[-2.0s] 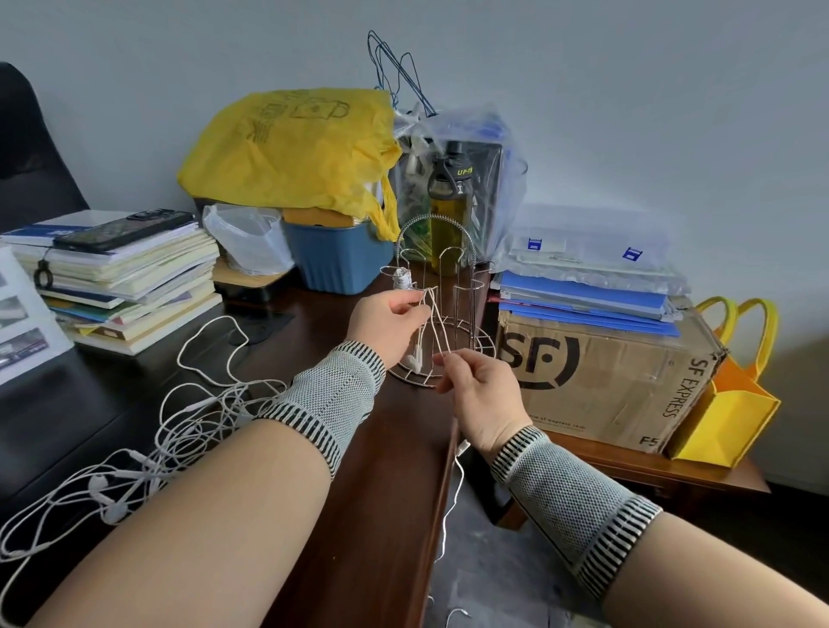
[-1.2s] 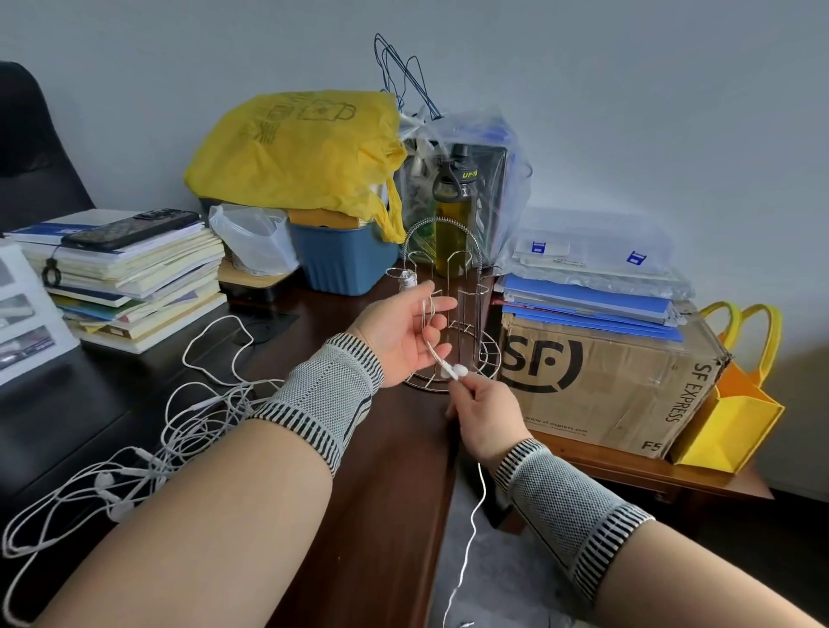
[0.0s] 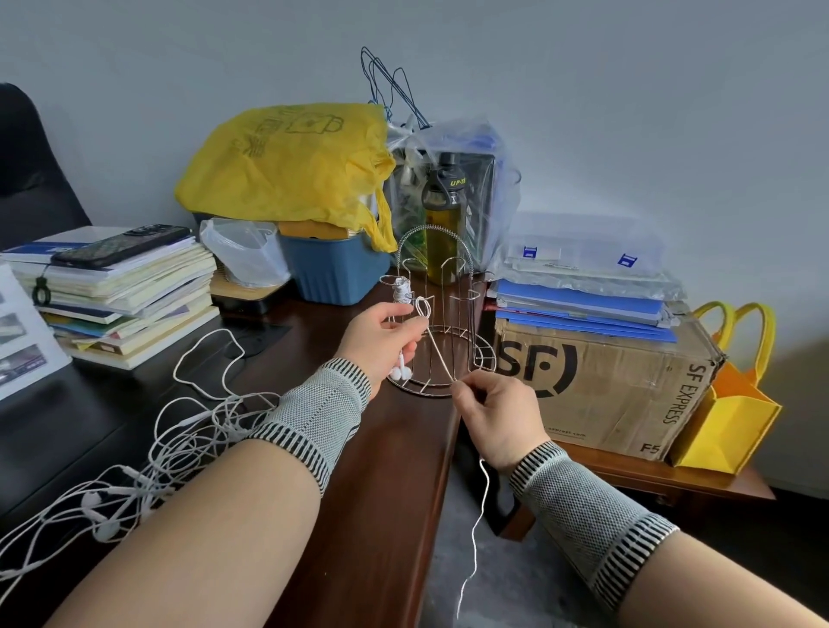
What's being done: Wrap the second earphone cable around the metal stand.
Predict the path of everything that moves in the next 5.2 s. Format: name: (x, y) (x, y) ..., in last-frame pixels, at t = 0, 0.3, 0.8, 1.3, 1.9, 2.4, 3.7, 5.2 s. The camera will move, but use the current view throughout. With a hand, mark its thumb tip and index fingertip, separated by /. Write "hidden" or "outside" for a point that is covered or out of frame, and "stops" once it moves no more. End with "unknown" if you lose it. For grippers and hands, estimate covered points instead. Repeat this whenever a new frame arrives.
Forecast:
white earphone cable: (431, 337) (437, 335) (426, 365) (438, 375) (428, 353) (424, 357) (437, 355) (450, 351)
metal wire stand: (438, 311) (438, 311) (438, 311) (438, 311) (438, 311) (422, 350) (426, 347) (442, 351)
left hand: (424, 319)/(414, 308) (432, 318)/(417, 305) (411, 345)/(414, 352) (426, 371)/(421, 355) (417, 360)/(415, 327) (412, 353)/(421, 340) (416, 346)/(413, 330) (425, 340)/(435, 367)
right hand: (455, 379)/(451, 394) (463, 368)/(454, 375) (442, 380)/(433, 396) (459, 397)/(454, 424) (435, 347)/(440, 387) (417, 361)/(423, 391) (458, 360)/(454, 374) (445, 375)/(431, 361)

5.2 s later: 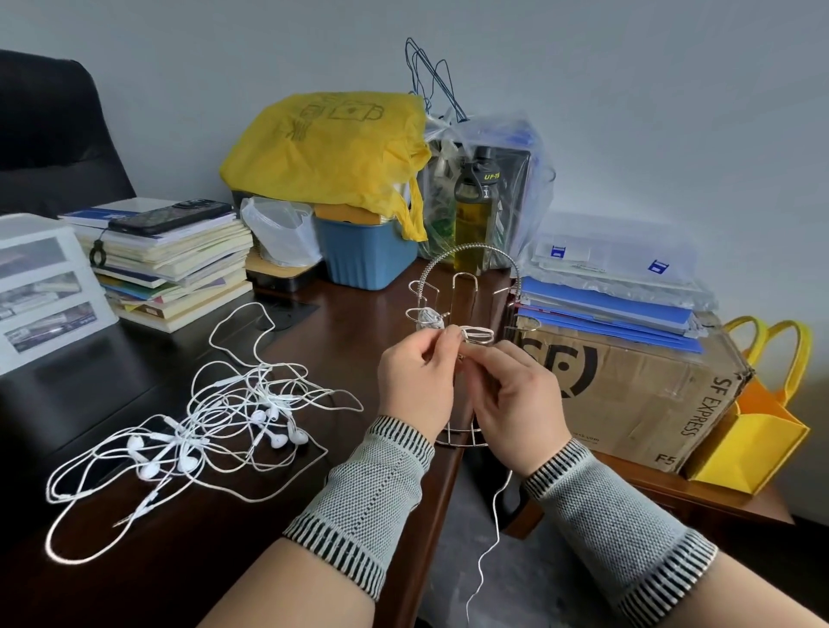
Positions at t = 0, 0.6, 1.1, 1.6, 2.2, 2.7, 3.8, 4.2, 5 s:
white earphone cable: (474, 335) (449, 325) (449, 323) (492, 473) (444, 323) (447, 326) (441, 315) (447, 323) (459, 470)
metal wire stand: (464, 339) (440, 333) (437, 332) (433, 327) (434, 326) (437, 334) (428, 310) (434, 332) (430, 334)
left hand: (451, 323)/(458, 350) (424, 321)/(440, 343) (431, 325)/(434, 325) (423, 344)/(435, 337) (424, 325)/(439, 336) (431, 326)/(434, 326) (419, 345)/(448, 356) (431, 345)/(438, 330) (430, 334)/(436, 329)
right hand: (468, 356)/(455, 343) (443, 345)/(430, 339) (486, 312)/(490, 333) (422, 309)/(425, 314) (437, 354)/(427, 336) (483, 334)/(493, 355) (425, 359)/(420, 347) (435, 340)/(435, 345) (425, 301)/(413, 306)

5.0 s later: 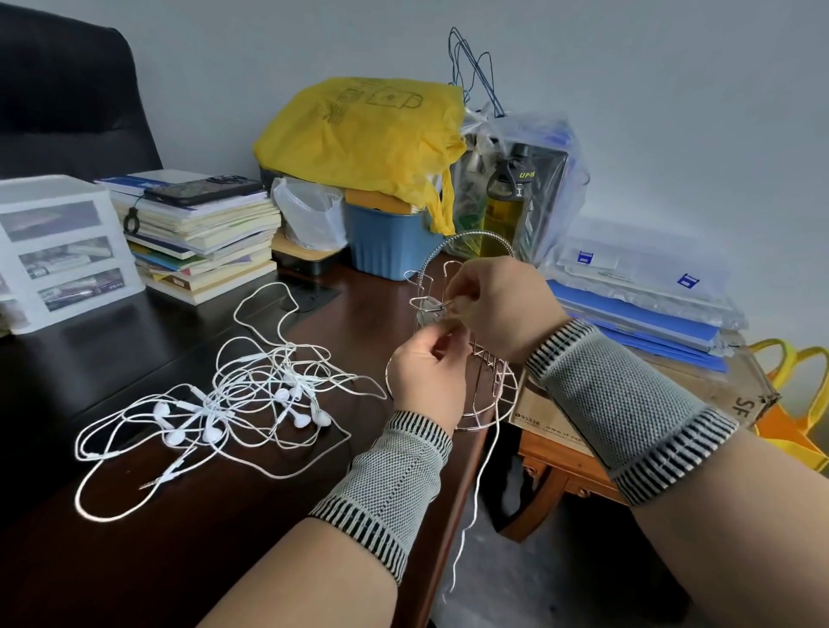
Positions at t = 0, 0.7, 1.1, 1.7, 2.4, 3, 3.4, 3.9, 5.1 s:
white earphone cable: (482, 466) (475, 321) (479, 320) stops
left hand: (461, 328)/(467, 323) (462, 323)/(465, 329) (459, 338)/(459, 315) (461, 336)/(466, 318) (465, 334)/(464, 309) (466, 336)/(467, 320) (469, 334)/(461, 309) (468, 331)/(463, 320) (480, 329)/(478, 328)
right hand: (461, 293)/(448, 298) (504, 350)/(493, 345) (501, 362)/(488, 364) (517, 350)/(509, 349) (516, 337)/(495, 320) (496, 318)/(492, 302) (503, 311)/(492, 313) (505, 324)/(497, 316) (490, 323)/(497, 319)

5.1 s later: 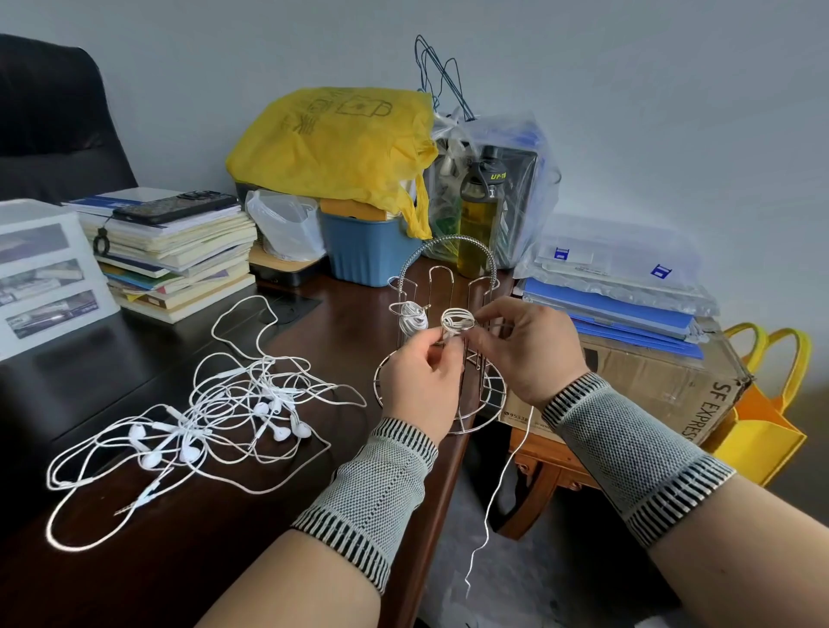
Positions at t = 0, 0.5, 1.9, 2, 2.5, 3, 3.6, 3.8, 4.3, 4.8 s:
white earphone cable: (456, 321) (458, 322) (462, 324) (462, 324) (462, 325) (486, 449) (458, 327) stops
left hand: (454, 331)/(453, 330) (454, 329)/(454, 333) (448, 332)/(448, 332) (443, 332)/(452, 337) (459, 331)/(457, 334) (447, 349)/(452, 353) (451, 336)/(449, 339) (441, 348)/(444, 352) (439, 361)/(441, 360) (469, 357)/(472, 377)
right hand: (463, 324)/(470, 320) (494, 318)/(492, 326) (479, 353)/(482, 363) (480, 353)/(489, 369) (520, 301)/(531, 326) (434, 306)/(438, 317) (502, 348)/(493, 355) (513, 364)/(486, 351) (488, 362)/(487, 358) (489, 345)/(491, 349)

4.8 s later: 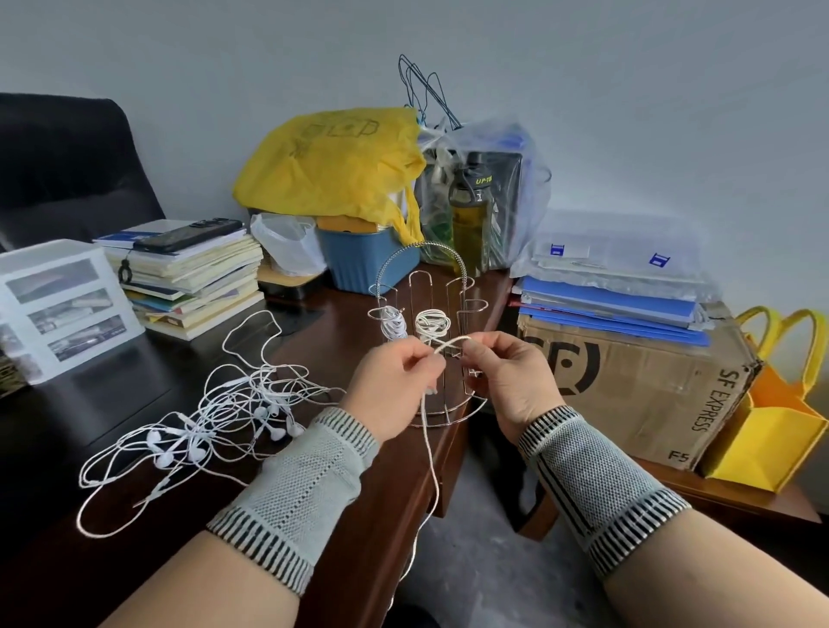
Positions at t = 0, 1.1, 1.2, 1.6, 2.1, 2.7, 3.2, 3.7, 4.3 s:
left hand: (439, 354)/(442, 373) (392, 372)/(413, 380) (400, 366)/(423, 358) (427, 360)/(424, 373) (434, 305)/(429, 316) (418, 306)/(418, 310) (410, 309)/(416, 335) (415, 321)/(432, 340) (422, 334)/(427, 353)
right hand: (462, 342)/(462, 346) (447, 343)/(449, 336) (443, 352)/(436, 335) (432, 354)/(430, 343) (449, 332)/(447, 336) (449, 317)/(456, 334) (452, 316)/(455, 333) (454, 317)/(460, 329) (451, 323)/(461, 330)

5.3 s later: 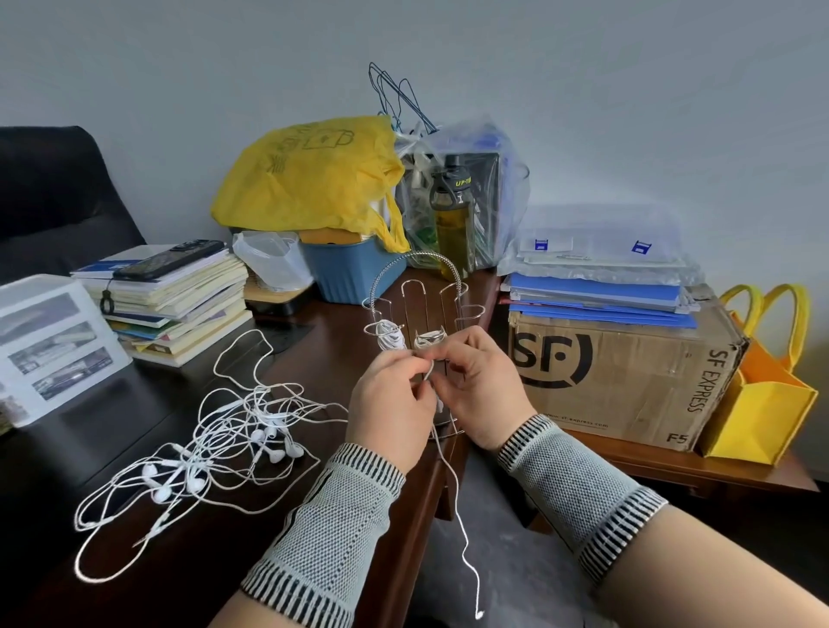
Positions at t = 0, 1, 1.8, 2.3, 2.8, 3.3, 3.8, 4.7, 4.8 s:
left hand: (424, 376)/(432, 356) (401, 353)/(427, 383) (430, 389)/(419, 415) (419, 331)/(429, 355) (409, 341)/(437, 380) (421, 371)/(438, 411) (448, 385)/(444, 398) (418, 309)/(421, 349) (416, 306)/(413, 354)
right hand: (428, 369)/(419, 351) (443, 326)/(442, 353) (433, 383)/(431, 369) (456, 347)/(456, 354) (455, 329)/(458, 348) (454, 343)/(460, 346) (447, 379)/(427, 363) (453, 341)/(450, 353) (453, 336)/(449, 353)

